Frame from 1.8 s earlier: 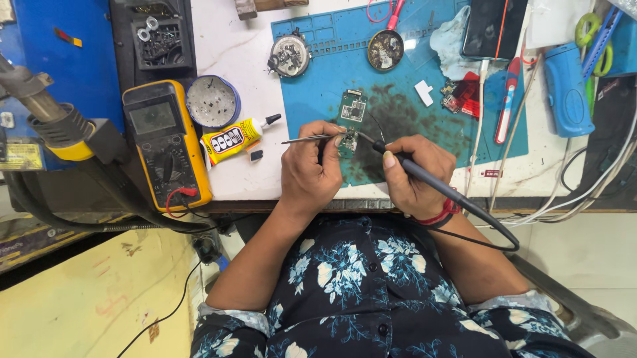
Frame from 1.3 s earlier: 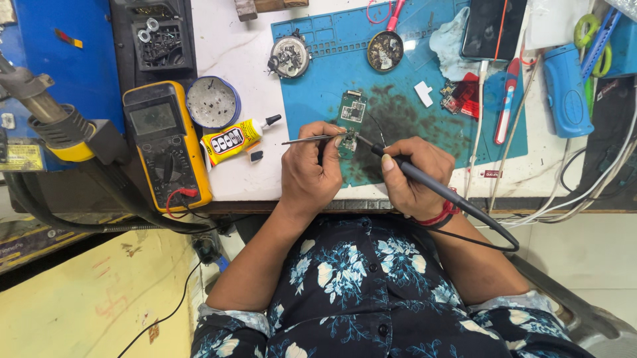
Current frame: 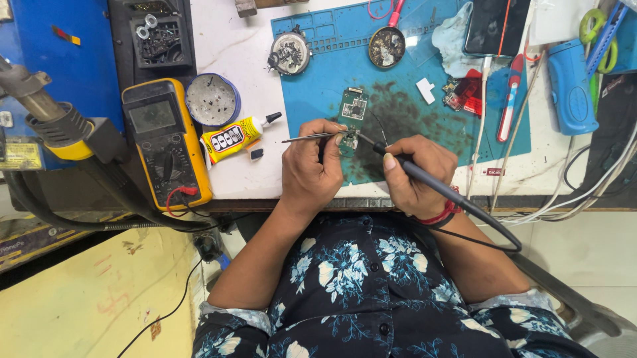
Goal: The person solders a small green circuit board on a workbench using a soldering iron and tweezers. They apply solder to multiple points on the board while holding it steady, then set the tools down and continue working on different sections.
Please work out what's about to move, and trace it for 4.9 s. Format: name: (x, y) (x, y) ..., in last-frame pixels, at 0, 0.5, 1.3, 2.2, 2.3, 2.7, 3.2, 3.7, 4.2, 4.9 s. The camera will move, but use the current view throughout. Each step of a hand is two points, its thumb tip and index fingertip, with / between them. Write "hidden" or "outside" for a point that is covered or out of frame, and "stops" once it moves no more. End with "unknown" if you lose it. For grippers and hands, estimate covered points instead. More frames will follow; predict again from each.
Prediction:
grey soldering iron: (422, 175) (399, 157) (376, 138) (405, 161) (411, 165) (409, 168) (409, 169) (408, 170) (409, 171) (402, 171)
metal tweezers: (315, 136) (293, 134) (284, 125) (300, 143) (301, 142) (305, 143) (305, 146) (300, 144) (294, 140) (294, 136)
left hand: (339, 135)/(334, 129) (320, 130)/(312, 121) (304, 125)/(294, 114) (323, 136)/(318, 133) (324, 134)/(318, 130) (326, 135)/(320, 132) (326, 136)/(320, 133) (325, 135)/(318, 130) (317, 135)/(307, 129) (317, 133)/(305, 127)
right hand: (388, 153)/(393, 150) (386, 141)/(378, 120) (366, 127)/(360, 99) (377, 144)/(383, 130) (378, 143)/(382, 135) (372, 144)/(375, 138) (373, 147)/(376, 142) (370, 148)/(374, 142) (372, 150)/(374, 143) (364, 153)/(366, 143)

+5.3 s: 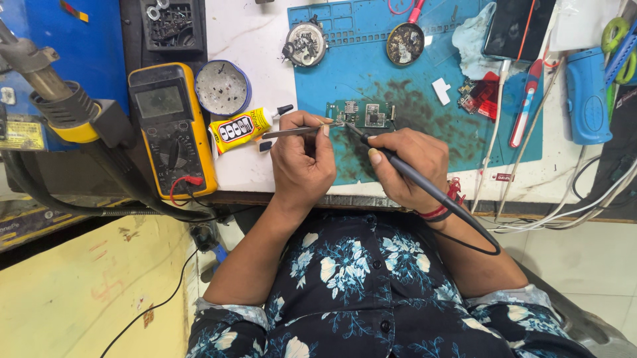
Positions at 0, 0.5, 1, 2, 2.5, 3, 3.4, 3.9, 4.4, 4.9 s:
grey soldering iron: (409, 171) (398, 174) (394, 148) (409, 172) (406, 172) (407, 171) (405, 173) (406, 173) (410, 175) (381, 140)
right hand: (372, 152)/(375, 142) (371, 143)/(371, 128) (369, 139)/(389, 107) (365, 152)/(371, 140) (366, 151)/(372, 139) (367, 152)/(372, 139) (365, 155)/(369, 143) (366, 156)/(369, 143) (372, 154)/(374, 143) (357, 137)/(377, 93)

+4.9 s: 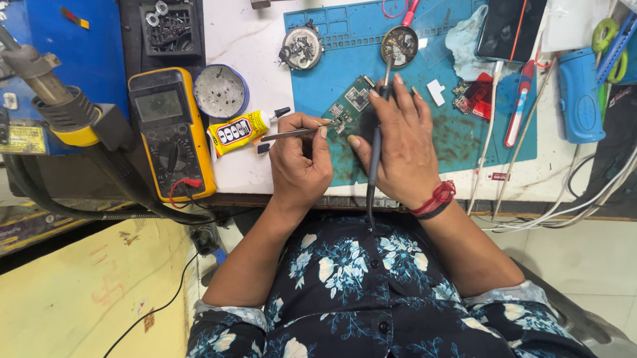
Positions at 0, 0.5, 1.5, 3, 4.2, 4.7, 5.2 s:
grey soldering iron: (377, 141) (382, 153) (376, 150) (427, 152) (412, 157) stops
metal tweezers: (300, 132) (307, 138) (195, 119) (298, 129) stops
left hand: (323, 129)/(314, 123) (332, 138)/(326, 129) (212, 106)/(206, 97) (326, 123)/(319, 118) (326, 123)/(321, 116) stops
right hand: (354, 139)/(373, 94) (369, 134)/(368, 109) (356, 137)/(367, 109) (392, 132)/(395, 123) (374, 137)/(380, 125) stops

